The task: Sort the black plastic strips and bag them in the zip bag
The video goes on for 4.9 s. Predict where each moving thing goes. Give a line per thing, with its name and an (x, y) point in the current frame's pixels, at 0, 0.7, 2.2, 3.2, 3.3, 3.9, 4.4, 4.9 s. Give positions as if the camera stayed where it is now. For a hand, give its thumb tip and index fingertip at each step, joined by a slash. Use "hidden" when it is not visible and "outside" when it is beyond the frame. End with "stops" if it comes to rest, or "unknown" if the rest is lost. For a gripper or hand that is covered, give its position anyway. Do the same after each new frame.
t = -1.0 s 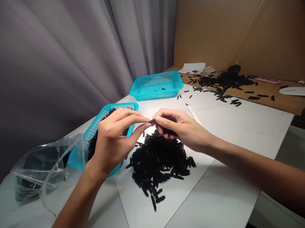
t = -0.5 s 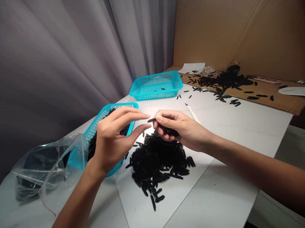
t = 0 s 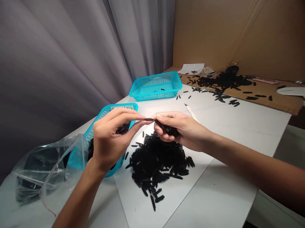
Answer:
left hand: (143, 120)/(142, 119) (148, 126)/(153, 126) (148, 125)/(149, 127) (146, 125)/(148, 124) (146, 125)/(148, 124) (145, 125)/(146, 124) (146, 124)/(146, 124) (145, 123)/(147, 126)
right hand: (153, 115)/(153, 127) (151, 122)/(156, 135) (152, 121)/(155, 132) (149, 121)/(154, 129) (148, 122)/(154, 129) (150, 124)/(158, 128) (151, 120)/(156, 129) (152, 120)/(155, 130)

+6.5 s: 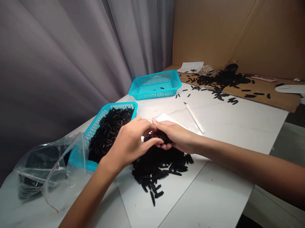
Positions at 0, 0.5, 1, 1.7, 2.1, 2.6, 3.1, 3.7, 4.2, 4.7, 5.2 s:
pile of black plastic strips: (158, 162) (158, 162) (162, 171) (163, 165) (161, 163) (157, 165) (158, 159) (167, 155) (158, 159) stops
handful of black plastic strips: (161, 136) (163, 128) hidden hidden hidden hidden hidden hidden hidden hidden hidden
handful of black plastic strips: hidden hidden hidden hidden hidden hidden hidden (163, 146) (159, 129) (159, 129) (164, 130)
left hand: (160, 138)/(155, 134) (162, 132)/(162, 125) (163, 184)/(140, 144) (170, 173)/(145, 137) (170, 172)/(144, 136) (173, 192)/(141, 140) (168, 170)/(144, 136) (171, 155)/(169, 139) (164, 131)/(167, 125) (166, 128)/(166, 121) (152, 125)/(156, 119)
right hand: (148, 117)/(152, 136) (153, 112)/(150, 123) (152, 119)/(142, 135) (149, 142)/(145, 134) (156, 142)/(152, 130) (146, 128)/(140, 131) (142, 142)/(136, 139) (157, 104)/(152, 114) (155, 108)/(151, 118) (154, 121)/(154, 122) (153, 119)/(151, 121)

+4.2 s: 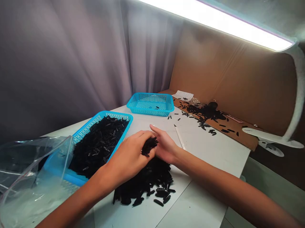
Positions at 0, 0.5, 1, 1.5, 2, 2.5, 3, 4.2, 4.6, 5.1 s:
handful of black plastic strips: (149, 146) (150, 146) (153, 148) (155, 147) (155, 145) (155, 145) (157, 142) stops
left hand: (154, 149)/(157, 144) (156, 147)/(157, 140) (144, 141)/(148, 136) (144, 141)/(144, 139) (144, 137)/(144, 136) (144, 133)/(143, 134) (145, 135)/(141, 125) (145, 132)/(144, 135) (146, 133)/(146, 139) (145, 131)/(145, 137)
right hand: (149, 125)/(144, 134) (146, 137)/(145, 138) (145, 136)/(143, 137) (142, 135)/(145, 142) (144, 134)/(145, 140) (143, 136)/(145, 141) (145, 135)/(146, 139) (146, 137)/(146, 140) (148, 141)/(148, 142) (146, 138)/(146, 140)

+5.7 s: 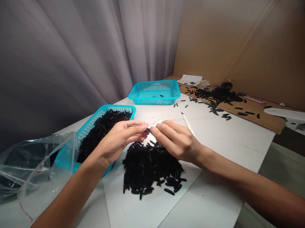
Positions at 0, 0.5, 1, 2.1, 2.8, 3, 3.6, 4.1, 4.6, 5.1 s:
handful of black plastic strips: (164, 128) (165, 126) (165, 130) (166, 134) (162, 136) (161, 140) (162, 139) (163, 137) (164, 135) (167, 131)
left hand: (151, 126)/(150, 129) (150, 124)/(147, 124) (153, 126)/(149, 122) (152, 126)/(151, 128) (133, 119)/(133, 115) (153, 141)/(157, 134) (148, 133)/(152, 133) (146, 130)/(148, 135) (146, 129)/(148, 131) (151, 130)/(149, 125)
right hand: (156, 133)/(152, 132) (153, 124)/(151, 125) (152, 122)/(153, 127) (153, 125)/(155, 130) (151, 124)/(149, 129) (150, 122)/(151, 135) (148, 127)/(150, 138) (148, 128)/(148, 131) (149, 129)/(152, 132) (153, 121)/(155, 126)

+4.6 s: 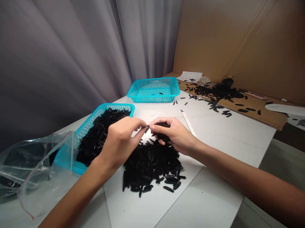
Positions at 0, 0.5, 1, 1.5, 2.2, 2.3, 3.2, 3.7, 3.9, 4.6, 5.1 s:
handful of black plastic strips: (163, 133) (166, 129) (166, 129) (165, 130) (187, 107) (179, 114) (166, 132) (166, 133) (166, 135) (163, 131) (166, 131)
left hand: (145, 127)/(146, 130) (150, 128)/(148, 123) (153, 130)/(148, 123) (152, 130)/(148, 125) (150, 129)/(146, 121) (151, 130)/(147, 121) (149, 127)/(148, 125) (147, 124)/(150, 126) (150, 123)/(152, 130) (156, 132)/(154, 134) (147, 124)/(147, 125)
right hand: (147, 127)/(150, 130) (151, 119)/(153, 124) (153, 118)/(154, 123) (151, 122)/(152, 125) (179, 92)/(182, 94) (171, 99)/(172, 101) (150, 123)/(154, 131) (152, 121)/(154, 130) (153, 121)/(154, 130) (152, 118)/(154, 125) (152, 119)/(154, 127)

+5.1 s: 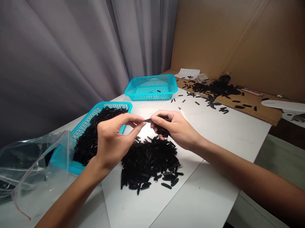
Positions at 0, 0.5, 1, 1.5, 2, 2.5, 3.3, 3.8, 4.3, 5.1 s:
handful of black plastic strips: (163, 129) (163, 129) (163, 129) (159, 137) (160, 132) (163, 130) (163, 129) (164, 130) (159, 134) (158, 134)
left hand: (144, 122)/(143, 123) (144, 120)/(144, 122) (147, 119)/(147, 126) (145, 130)/(148, 116) (146, 126)/(144, 118) (144, 125)/(144, 121) (146, 122)/(144, 123) (143, 123)/(144, 126) (146, 132)/(149, 127) (146, 126)/(145, 126)
right hand: (149, 117)/(151, 125) (149, 117)/(151, 126) (150, 118)/(151, 126) (144, 126)/(147, 138) (147, 120)/(151, 133) (147, 120)/(152, 129) (148, 118)/(151, 127) (149, 117)/(151, 127) (147, 117)/(147, 130) (143, 124)/(147, 130)

